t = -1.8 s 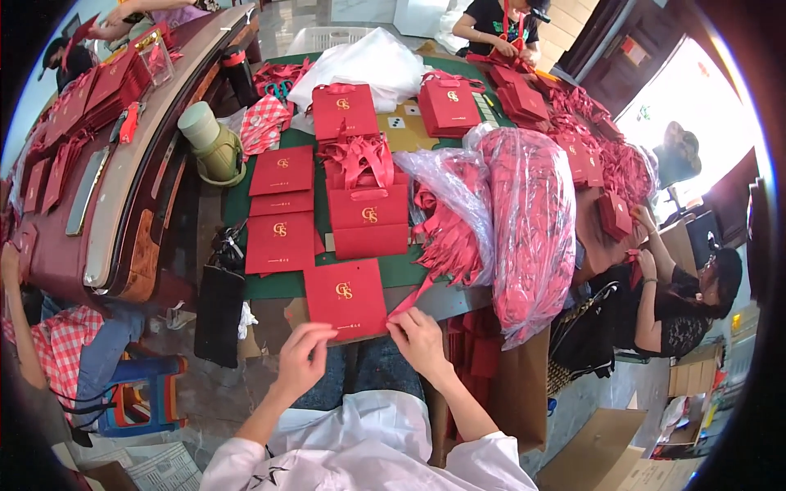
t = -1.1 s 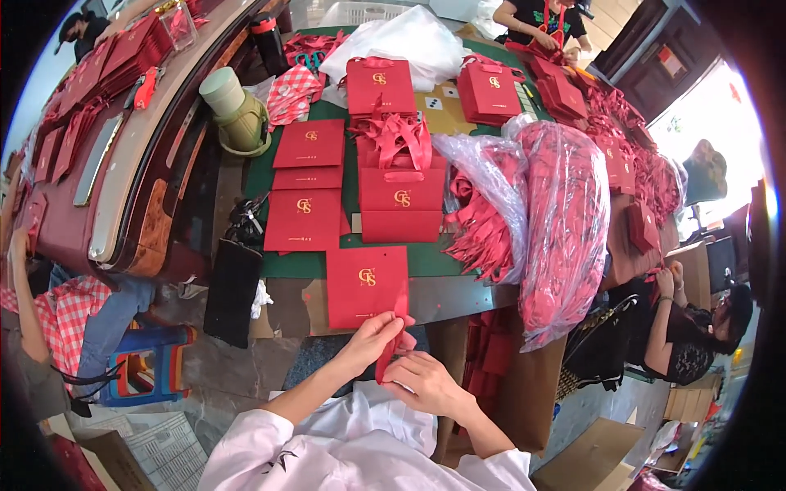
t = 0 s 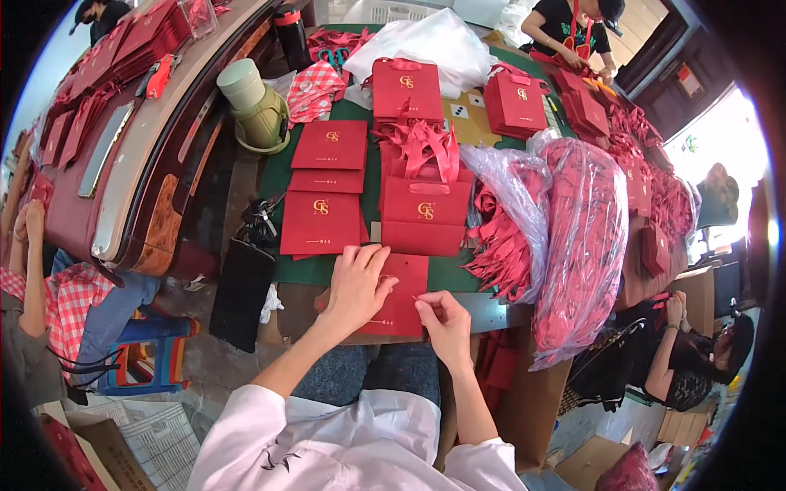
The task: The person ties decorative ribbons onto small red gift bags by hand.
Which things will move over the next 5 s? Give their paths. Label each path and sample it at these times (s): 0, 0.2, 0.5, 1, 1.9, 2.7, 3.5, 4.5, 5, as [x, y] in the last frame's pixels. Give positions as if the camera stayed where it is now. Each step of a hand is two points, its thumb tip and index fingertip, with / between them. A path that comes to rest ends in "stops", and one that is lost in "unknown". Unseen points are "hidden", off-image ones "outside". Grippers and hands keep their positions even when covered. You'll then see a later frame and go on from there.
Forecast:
small red gift bag with gold logo: [393, 295] [392, 302] [393, 308] [402, 319] [374, 329] [375, 326] [383, 311] [382, 316] [381, 323]
red satin ribbon: hidden hidden hidden hidden [418, 342] [404, 306] [425, 307] [425, 272] [420, 276]
left hand: [393, 281]/[389, 255] [395, 284]/[394, 258] [400, 292]/[400, 275] [402, 307]/[409, 292] [406, 334]/[404, 331] [390, 302]/[379, 295] [408, 372]/[411, 364] [370, 283]/[371, 269] [369, 291]/[372, 285]
right hand: [420, 302]/[421, 301] [422, 294]/[424, 292] [418, 289]/[424, 288] [416, 299]/[423, 298] [420, 327]/[418, 321] [430, 335]/[420, 334] [438, 321]/[439, 320] [395, 305]/[402, 300] [388, 301]/[395, 304]

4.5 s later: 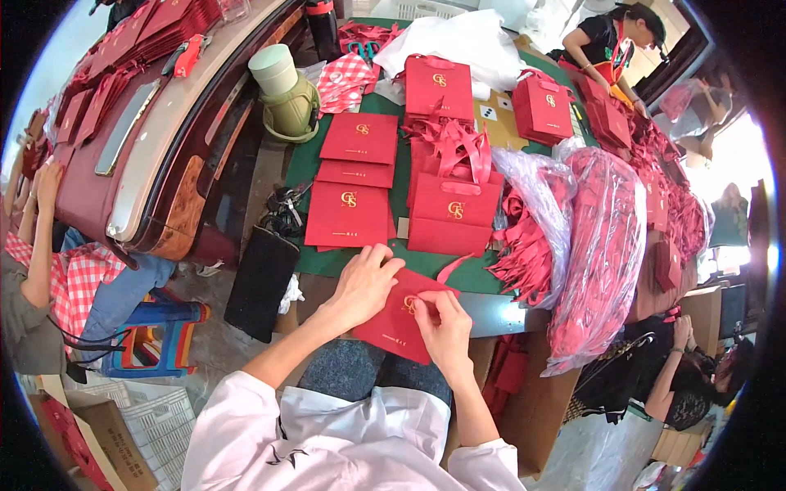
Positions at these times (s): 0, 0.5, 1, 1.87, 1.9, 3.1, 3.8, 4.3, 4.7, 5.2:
small red gift bag with gold logo: [403, 313] [402, 320] [409, 322] [403, 333] [403, 334] [404, 337] [404, 339] [422, 332] [420, 342] [401, 313]
red satin ribbon: [450, 271] [443, 276] [446, 277] [427, 320] [427, 320] [414, 326] [421, 338] [440, 335] [460, 287] [412, 256]
left hand: [393, 280]/[395, 265] [392, 287]/[396, 281] [392, 296]/[395, 288] [400, 311]/[399, 303] [400, 311]/[400, 304] [405, 286]/[398, 270] [411, 282]/[409, 274] [403, 312]/[409, 282] [402, 339]/[404, 302] [387, 302]/[385, 269]
right hand: [417, 303]/[424, 299] [410, 298]/[417, 302] [402, 301]/[410, 308] [420, 300]/[421, 297] [419, 301]/[419, 298] [427, 264]/[439, 265] [420, 277]/[418, 273] [457, 269]/[453, 271] [485, 255]/[480, 256] [404, 350]/[428, 312]

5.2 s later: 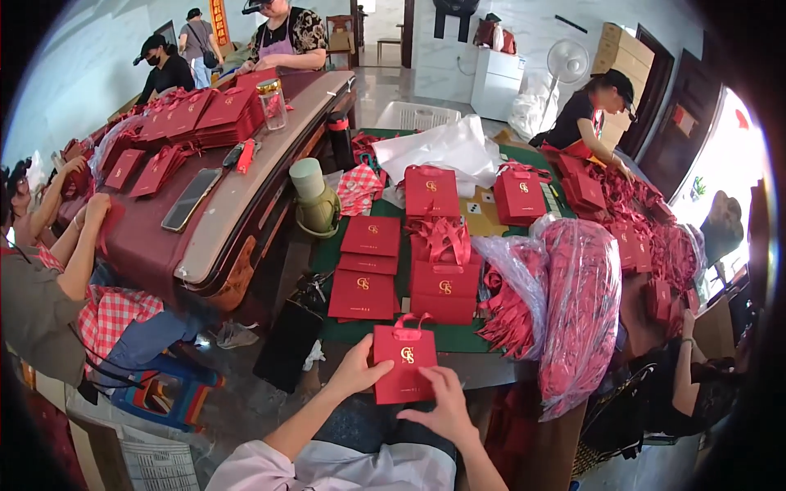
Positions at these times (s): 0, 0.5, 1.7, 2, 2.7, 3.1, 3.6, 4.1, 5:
small red gift bag with gold logo: [404, 365] [424, 366] [404, 371] stops
red satin ribbon: hidden hidden hidden [489, 359] [465, 365] stops
crumpled white tissue: [314, 355] hidden [317, 355] [320, 353] [327, 387] [340, 438] [354, 437] [364, 436] [321, 349]
left hand: [393, 363]/[391, 338] [364, 393]/[363, 366] [311, 368]/[315, 351] [312, 359]/[311, 354] [356, 465]/[343, 485] [327, 459]/[315, 472] outside [331, 425]/[317, 442] [319, 356]/[316, 349]
right hand: [408, 402]/[426, 368] [433, 387]/[429, 377] [502, 356]/[504, 352] [469, 378]/[471, 375] [433, 398]/[435, 394] [433, 400]/[436, 395] [428, 400]/[432, 396] [435, 398]/[437, 395] [432, 390]/[434, 385]

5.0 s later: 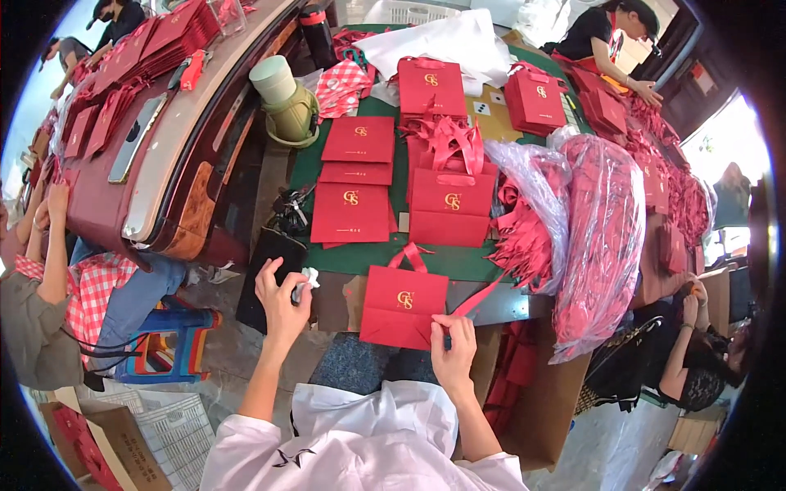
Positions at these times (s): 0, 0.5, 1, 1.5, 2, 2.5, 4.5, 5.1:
small red gift bag with gold logo: [404, 307] [404, 307] [412, 314] [418, 316] [421, 318] [420, 321] [402, 299] [402, 299]
red satin ribbon: [479, 296] [486, 293] [490, 292] [490, 289] [489, 290] [492, 288] [443, 306] [437, 295]
left hand: [307, 287]/[302, 280] [302, 280]/[299, 255] [417, 301]/[417, 276] [417, 296]/[418, 279] [418, 299]/[423, 290] [417, 304]/[424, 300] [444, 347]/[444, 337] [421, 318]/[426, 324]
right hand: [437, 325]/[439, 319] [437, 308]/[443, 306] [435, 298]/[442, 296] [433, 295]/[442, 294] [434, 298]/[444, 301] [441, 299]/[445, 295] [445, 291]/[444, 293] [438, 340]/[441, 328]

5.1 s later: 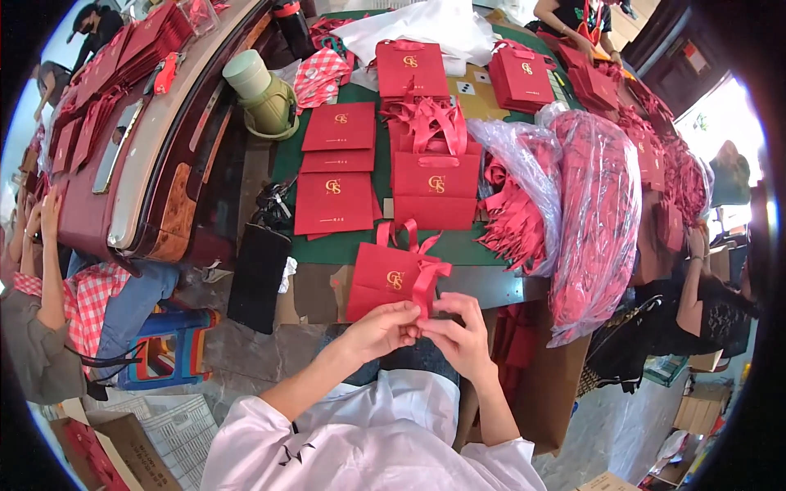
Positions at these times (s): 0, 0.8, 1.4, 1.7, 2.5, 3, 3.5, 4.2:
small red gift bag with gold logo: [391, 286] [395, 289] [387, 299] [391, 300] [398, 305] [398, 307] [398, 317] [397, 324]
red satin ribbon: [397, 232] [398, 231] [400, 239] [401, 241] [405, 247] [403, 252] [400, 262] [395, 276]
red satin ribbon: [426, 281] [440, 270] [441, 279] [445, 289] [428, 294] [428, 326] [413, 314] [406, 342]
left hand: [411, 305]/[416, 312] [377, 272]/[375, 256] [378, 270]/[380, 259] [378, 274]/[382, 268] [390, 290]/[386, 282] [396, 294]/[398, 288] [381, 275]/[379, 263] [386, 283]/[380, 277]
right hand: [430, 327]/[431, 315] [422, 305]/[427, 298] [390, 277]/[397, 277] [391, 279]/[397, 282] [407, 276]/[411, 272] [406, 279]/[403, 280] [449, 242]/[448, 244] [410, 288]/[417, 285]

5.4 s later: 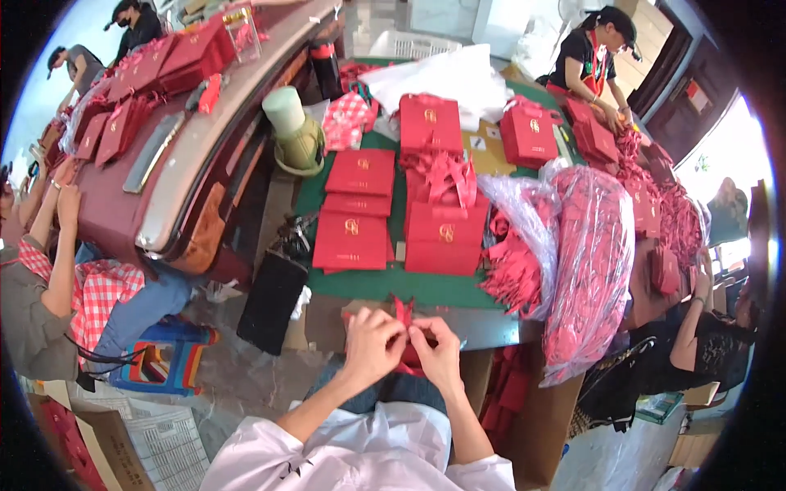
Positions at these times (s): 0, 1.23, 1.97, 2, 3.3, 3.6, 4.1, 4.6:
small red gift bag with gold logo: [405, 347] [408, 315] [450, 247] [450, 246] [447, 254] stops
red satin ribbon: [402, 309] [407, 258] hidden hidden hidden hidden hidden hidden
red satin ribbon: [413, 366] [433, 273] hidden hidden hidden hidden hidden hidden
left hand: [404, 336]/[401, 334] [398, 306]/[390, 274] [434, 248]/[406, 218] [432, 246]/[405, 216] [398, 126]/[389, 116] [406, 117]/[403, 117] [403, 114]/[406, 122] [412, 228]/[410, 206]
right hand: [412, 329]/[414, 325] [473, 289]/[463, 277] [466, 272]/[488, 256] [465, 273]/[488, 257] [466, 287]/[488, 275] [467, 290]/[490, 280] [467, 290]/[491, 281] [464, 279]/[483, 263]

